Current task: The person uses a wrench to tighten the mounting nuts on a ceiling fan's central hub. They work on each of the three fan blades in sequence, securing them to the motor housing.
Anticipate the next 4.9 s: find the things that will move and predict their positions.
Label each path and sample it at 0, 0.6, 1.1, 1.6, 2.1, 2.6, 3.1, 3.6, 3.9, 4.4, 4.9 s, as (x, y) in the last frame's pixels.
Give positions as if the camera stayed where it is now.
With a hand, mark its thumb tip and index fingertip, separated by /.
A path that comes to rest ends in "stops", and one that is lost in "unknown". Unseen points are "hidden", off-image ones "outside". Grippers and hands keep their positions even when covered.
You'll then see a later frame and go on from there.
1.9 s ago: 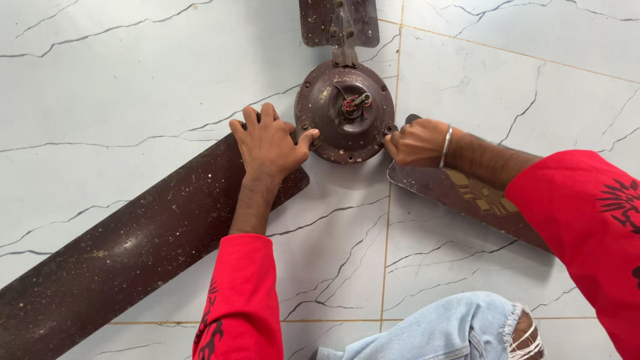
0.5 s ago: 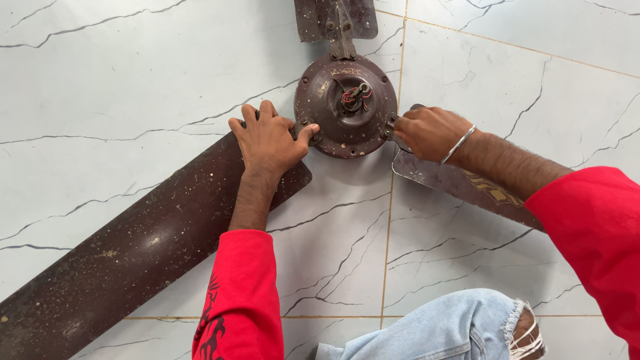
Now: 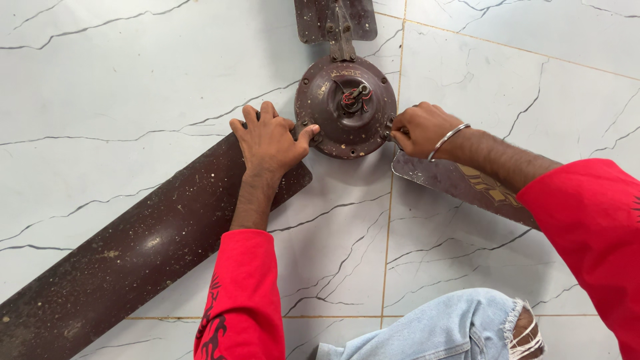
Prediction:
left hand: (316, 130)/(288, 137) (317, 128)/(289, 134) (318, 129)/(289, 134) (319, 126)/(295, 106) (383, 132)/(378, 120) (398, 129)/(378, 123) (396, 130)/(384, 125) (359, 161)/(355, 132) (321, 155)/(304, 85) (305, 136)/(310, 84) (300, 131)/(309, 82)
right hand: (397, 134)/(397, 136) (395, 133)/(402, 142) (409, 140)/(414, 142) (405, 134)/(411, 133) (388, 133)/(399, 115) (396, 134)/(411, 129) (403, 144)/(413, 145) (395, 137)/(411, 146) (390, 138)/(416, 144) (396, 139)/(409, 145) (404, 144)/(411, 135)

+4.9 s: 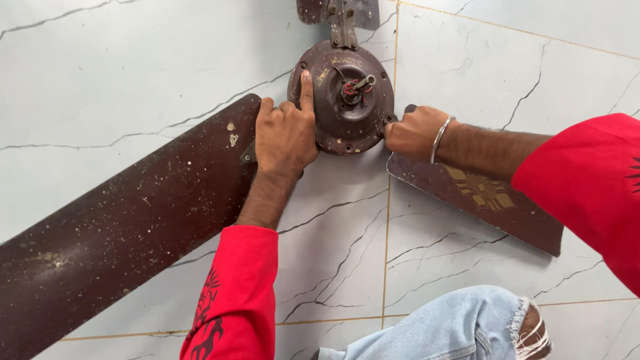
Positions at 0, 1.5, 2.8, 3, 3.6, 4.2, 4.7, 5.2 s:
right hand: (402, 139)/(408, 130) (395, 125)/(395, 141) (408, 130)/(412, 120) (398, 120)/(407, 131) (397, 122)/(395, 128) (413, 122)/(417, 122) (394, 126)/(411, 138) (394, 124)/(397, 140)

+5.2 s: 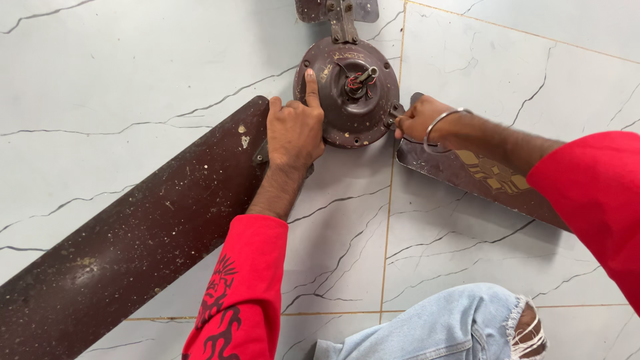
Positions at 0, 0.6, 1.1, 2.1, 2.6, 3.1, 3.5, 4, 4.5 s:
brown three-blade ceiling fan: (347, 92) (344, 91) (347, 93) (345, 95) (347, 93) (359, 90) (384, 82) (397, 86) (398, 85)
small dark mounting nut: (392, 123) (390, 122) (392, 123) (389, 123) (391, 120) (395, 122) (408, 112) (422, 121) (422, 121)
left hand: (301, 128)/(306, 73) (299, 126)/(309, 73) (302, 130)/(306, 74) (300, 132)/(304, 76) (302, 129)/(305, 75) (302, 129)/(305, 73) (310, 128)/(311, 77) (310, 137)/(310, 84) (309, 138)/(310, 87)
right hand: (400, 122)/(402, 139) (412, 128)/(416, 123) (405, 124)/(422, 136) (399, 125)/(399, 124) (402, 116)/(400, 121) (397, 122)/(401, 126) (404, 115)/(402, 118) (403, 122)/(414, 110) (422, 117)/(411, 108)

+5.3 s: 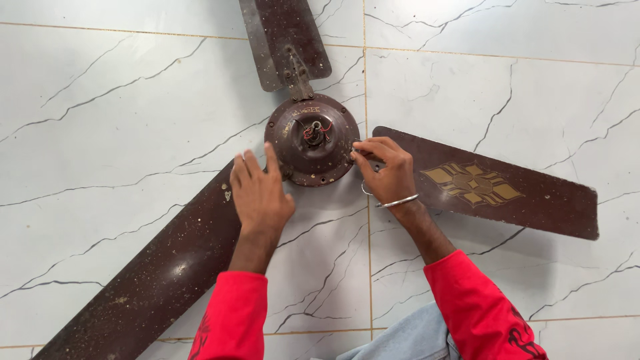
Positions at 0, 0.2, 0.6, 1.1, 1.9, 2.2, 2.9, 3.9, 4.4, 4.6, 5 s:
left hand: (282, 196)/(264, 146) (280, 222)/(260, 174) (289, 218)/(262, 174) (283, 219)/(260, 176) (316, 196)/(305, 160) (331, 187)/(321, 158) (308, 139)/(297, 122) (307, 139)/(298, 127) stops

